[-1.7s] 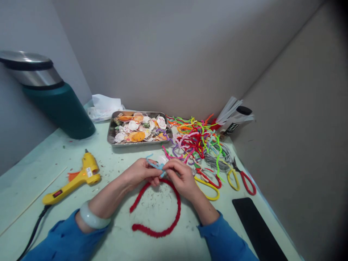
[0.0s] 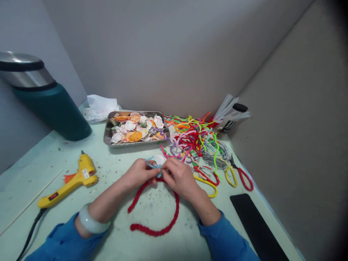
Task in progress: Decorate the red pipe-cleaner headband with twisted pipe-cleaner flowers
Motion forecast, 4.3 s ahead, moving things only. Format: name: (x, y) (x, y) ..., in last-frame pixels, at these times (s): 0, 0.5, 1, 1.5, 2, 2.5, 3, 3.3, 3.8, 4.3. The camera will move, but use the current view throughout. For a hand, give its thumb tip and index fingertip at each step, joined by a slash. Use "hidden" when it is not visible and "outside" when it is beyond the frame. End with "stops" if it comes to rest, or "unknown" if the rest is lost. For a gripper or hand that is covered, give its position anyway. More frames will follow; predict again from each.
light blue pipe-cleaner flower: (159, 170) (161, 168) (159, 169) (160, 168) (160, 164) (160, 163) (162, 159) (161, 161) stops
left hand: (163, 170)/(158, 175) (163, 169)/(160, 172) (162, 170)/(157, 174) (162, 168)/(158, 173) (162, 169)/(162, 170) (160, 164)/(161, 165) (161, 163)/(160, 164) (162, 163)/(160, 165) (163, 164)/(159, 168) (162, 165)/(157, 169)
right hand: (166, 171)/(163, 172) (167, 164)/(163, 166) (164, 169)/(162, 169) (165, 168)/(163, 169) (166, 166)/(164, 165) (164, 165)/(163, 162) (165, 163)/(165, 165) (163, 165)/(165, 168) (163, 164)/(164, 167) (166, 161)/(165, 168)

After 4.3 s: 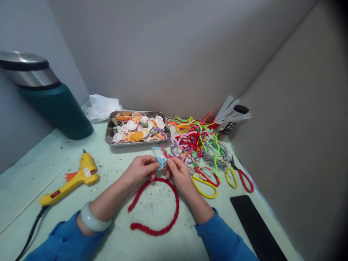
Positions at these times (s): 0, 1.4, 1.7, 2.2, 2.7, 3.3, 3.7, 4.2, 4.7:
left hand: (163, 164)/(158, 169) (163, 172)/(164, 176) (164, 172)/(163, 175) (160, 161)/(158, 163) (164, 164)/(161, 166) (165, 165)/(162, 165) (162, 162)/(159, 163) (164, 167)/(160, 168) (166, 170)/(163, 171)
right hand: (167, 161)/(166, 168) (165, 163)/(163, 158) (166, 162)/(165, 163) (168, 162)/(167, 163) (166, 163)/(166, 158) (164, 163)/(163, 164) (163, 165)/(163, 164) (168, 163)/(167, 166) (167, 162)/(170, 166)

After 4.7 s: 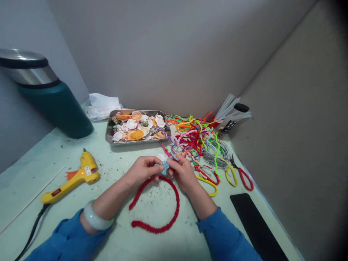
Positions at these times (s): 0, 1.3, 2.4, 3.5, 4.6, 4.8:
light blue pipe-cleaner flower: (165, 167) (162, 164) (162, 160) (161, 162) (163, 170) (160, 165)
right hand: (168, 160)/(170, 165) (165, 164)/(164, 165) (164, 161)/(167, 163) (167, 161)/(165, 157) (166, 166)/(165, 170) (164, 168)/(161, 169)

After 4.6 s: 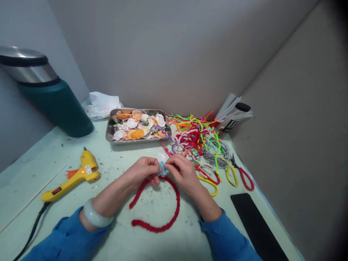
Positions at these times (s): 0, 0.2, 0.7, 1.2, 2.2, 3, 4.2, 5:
light blue pipe-cleaner flower: (163, 169) (161, 164) (163, 165) (164, 162) (163, 160) (166, 164) (163, 162) (162, 159)
left hand: (164, 170)/(161, 172) (163, 168)/(160, 170) (164, 167)/(162, 169) (165, 164)/(164, 165) (165, 162)/(161, 164) (165, 164)/(165, 164) (166, 165)/(163, 160) (165, 164)/(162, 160)
right hand: (167, 165)/(165, 169) (164, 167)/(161, 169) (166, 164)/(164, 163) (168, 160)/(168, 162) (166, 161)/(167, 155) (168, 160)/(169, 163) (167, 158)/(168, 162) (165, 160)/(167, 161)

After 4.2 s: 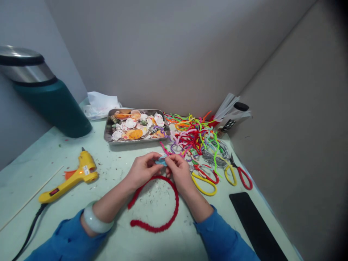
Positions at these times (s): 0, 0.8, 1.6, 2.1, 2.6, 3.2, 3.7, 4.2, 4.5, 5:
left hand: (164, 165)/(162, 160) (164, 163)/(160, 160) (163, 161)/(158, 163) (162, 160)/(159, 162) (161, 160)/(158, 164) (164, 162)/(161, 161) (163, 166)/(162, 165) (163, 168)/(160, 167) (166, 165)/(162, 165) (162, 159)/(159, 162)
right hand: (166, 158)/(166, 162) (164, 160)/(166, 161) (163, 161)/(165, 162) (163, 162)/(163, 163) (163, 163)/(163, 164) (163, 162)/(164, 165) (161, 165)/(162, 169) (162, 164)/(161, 160) (169, 157)/(169, 158) (165, 164)/(162, 162)

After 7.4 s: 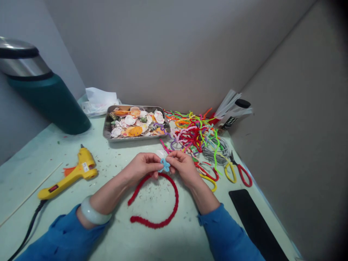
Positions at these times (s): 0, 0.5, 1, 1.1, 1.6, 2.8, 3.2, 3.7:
left hand: (166, 166)/(161, 166) (167, 165)/(164, 164) (167, 166)/(167, 159) (167, 166)/(168, 161) (166, 163)/(162, 162) stops

